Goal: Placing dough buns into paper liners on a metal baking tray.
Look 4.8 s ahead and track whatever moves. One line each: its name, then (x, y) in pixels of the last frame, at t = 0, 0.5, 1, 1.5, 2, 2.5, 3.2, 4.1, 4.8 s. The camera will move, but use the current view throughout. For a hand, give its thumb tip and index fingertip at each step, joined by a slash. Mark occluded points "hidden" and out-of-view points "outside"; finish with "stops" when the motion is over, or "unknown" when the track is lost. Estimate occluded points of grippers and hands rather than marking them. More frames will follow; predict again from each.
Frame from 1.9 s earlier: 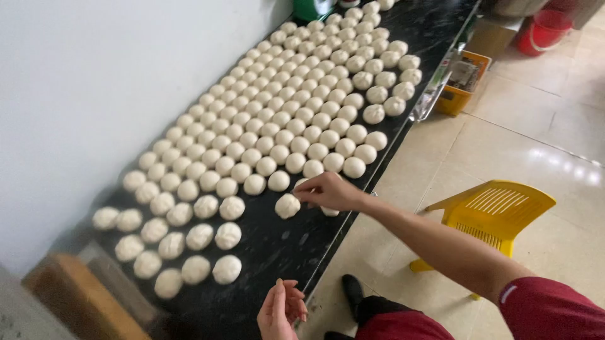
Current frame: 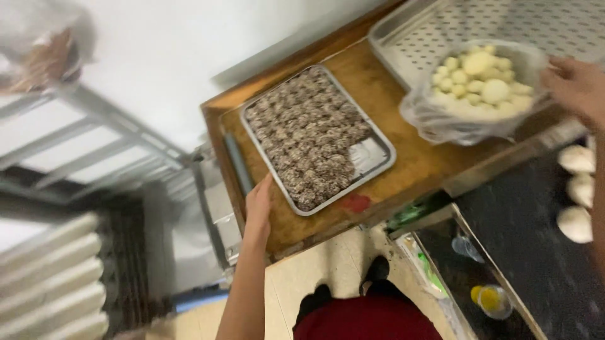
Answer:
metal tray of meatballs: (317, 139) (286, 159) (302, 152) (354, 121) stops
plastic-lined bowl of peeled eggs: (480, 90) (424, 104) (363, 119) (275, 153) (272, 171) (272, 171) hidden hidden hidden
perforated steel tray: (501, 33) (501, 33) (501, 33) (501, 33) (501, 33) (468, 49) (473, 50) (495, 39) (474, 40)
left hand: (267, 177)/(269, 179) (241, 186)/(256, 195) (271, 178)/(288, 182) (220, 222)/(234, 202) (265, 194)/(263, 183) (366, 168)/(370, 166) (333, 169)/(335, 167) (337, 174)/(338, 172) (337, 175)/(339, 170)

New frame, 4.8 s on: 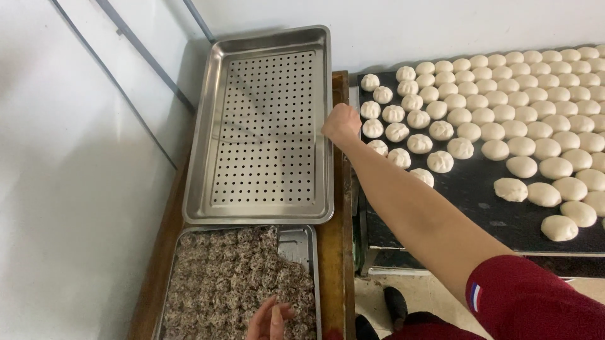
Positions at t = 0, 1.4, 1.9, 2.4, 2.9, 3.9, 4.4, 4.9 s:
perforated steel tray: (263, 127) outside outside outside outside outside outside outside
right hand: (332, 127)/(337, 125) outside outside outside outside outside outside unknown

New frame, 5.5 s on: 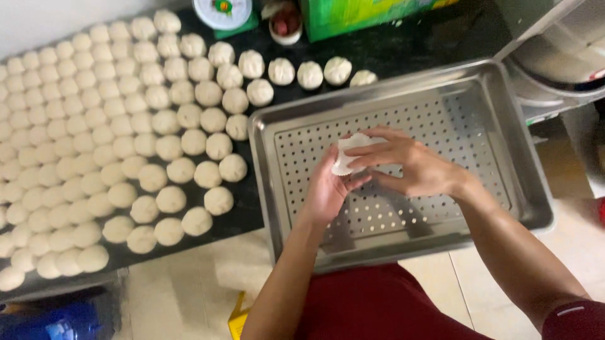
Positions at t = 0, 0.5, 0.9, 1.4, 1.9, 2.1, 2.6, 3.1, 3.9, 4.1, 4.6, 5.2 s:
stack of white paper liners: (350, 154) (347, 162) (366, 154) (368, 171) (374, 174) (376, 175) (395, 171) (387, 169) (351, 179) (372, 181) (368, 163) hidden
white paper liner: hidden hidden hidden hidden hidden (326, 141) (373, 195) stops
white paper liner: hidden hidden (342, 170) (317, 136) (320, 124) (315, 111) (328, 143) (336, 137) stops
white paper liner: hidden hidden hidden hidden hidden hidden hidden (312, 142) (319, 194) stops
white paper liner: hidden hidden hidden hidden hidden hidden hidden hidden (377, 144) (380, 158) stops
left hand: (325, 147)/(352, 138) (323, 160)/(341, 153) (334, 169)/(335, 160) (309, 137)/(308, 143) (308, 121)/(307, 131) (308, 117)/(309, 114) (326, 137)/(316, 133) (300, 139)/(297, 146) (344, 155)/(364, 162) (370, 152)/(387, 167) (363, 141)/(382, 151) (348, 140)/(353, 149)
right hand: (373, 181)/(357, 172) (353, 158)/(353, 145) (372, 155)/(369, 143) (374, 168)/(375, 159) (380, 172)/(382, 164) (382, 172)/(384, 165) (399, 169)/(407, 171) (389, 169)/(395, 167) (373, 166)/(380, 157) (379, 176)/(387, 172) (395, 144)/(388, 145) (379, 173)/(379, 172)

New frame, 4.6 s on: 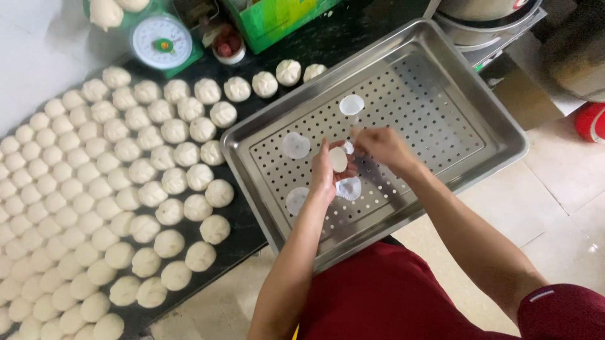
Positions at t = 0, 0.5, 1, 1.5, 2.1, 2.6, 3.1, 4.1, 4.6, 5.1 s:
stack of white paper liners: (337, 159) hidden hidden hidden (370, 179) (359, 174) (327, 172) (278, 191) (334, 163) (371, 171)
white paper liner: hidden hidden (367, 129) (368, 97) stops
white paper liner: hidden hidden hidden hidden hidden (394, 128) (418, 118) stops
white paper liner: hidden hidden hidden hidden hidden hidden (337, 145) (403, 86) stops
white paper liner: hidden hidden hidden hidden hidden hidden hidden (262, 154) (282, 165) (282, 165)
white paper liner: hidden hidden hidden hidden hidden hidden hidden hidden (318, 195) (333, 215)
left hand: (326, 139)/(347, 143) (316, 140)/(324, 148) unknown
right hand: (355, 134)/(349, 137) (348, 166)/(349, 164) (358, 169)/(353, 164) (362, 183)/(357, 178) (376, 175)/(380, 172) (386, 156)/(377, 158) (346, 151)/(345, 151) (279, 157)/(284, 170) (338, 165)/(342, 159) (378, 170)/(382, 168)

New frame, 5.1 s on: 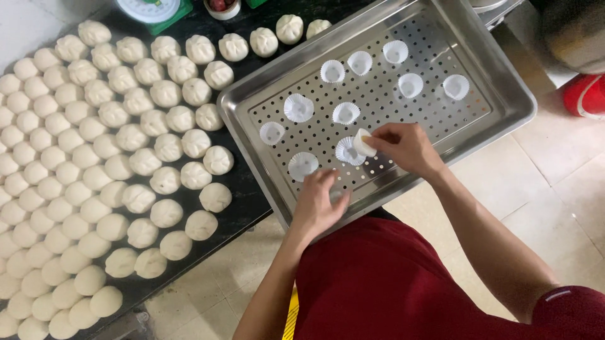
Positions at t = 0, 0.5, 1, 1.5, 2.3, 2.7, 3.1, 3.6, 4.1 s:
stack of white paper liners: (364, 143) (353, 151) (404, 142) (400, 139) (392, 119) (401, 111) (397, 112) (314, 148) (291, 152)
white paper liner: (325, 188) (335, 210) stops
white paper liner: hidden (387, 143) hidden hidden (381, 161) stops
white paper liner: hidden hidden hidden hidden hidden (413, 95) (440, 52) stops
left hand: (345, 190)/(337, 172) (342, 134)/(363, 139) (394, 123)/(411, 132) (388, 119)/(406, 127) (376, 105)/(393, 108) (388, 97)/(404, 109) (381, 98)/(401, 106) (298, 138)/(317, 135) (276, 142)/(297, 138)
right hand: (371, 141)/(375, 139) (396, 141)/(395, 140) (408, 139)/(409, 137) (420, 133)/(420, 128) (401, 109)/(400, 107) (420, 97)/(416, 95) (424, 90)/(422, 86) (336, 119)/(336, 118) (294, 148)/(295, 139)

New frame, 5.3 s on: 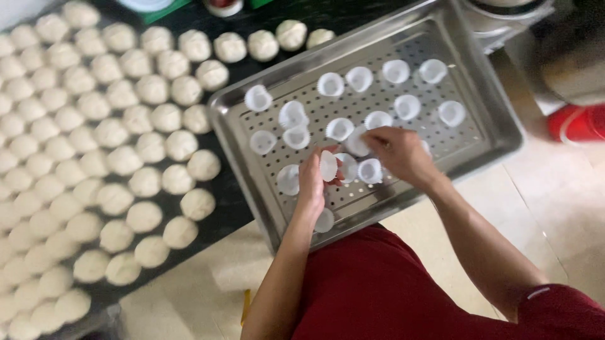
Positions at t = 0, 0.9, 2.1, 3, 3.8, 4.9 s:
stack of white paper liners: (328, 166) (360, 37) outside stops
pleated dough bun: (320, 39) (320, 39) (304, 34) (308, 25) (260, 101) (223, 128)
white paper liner: (263, 142) (263, 142) (263, 142) (263, 142) (263, 142) (259, 165)
left hand: (315, 148)/(336, 151) (310, 128)/(311, 124) (262, 151)/(244, 143) (242, 128)/(235, 124) (261, 124)/(232, 113) (255, 166)/(245, 159)
right hand: (367, 145)/(366, 139) (366, 38)/(371, 42) (301, 39)/(301, 18) (306, 46)/(303, 10) (264, 119)/(246, 90) (231, 140)/(209, 114)

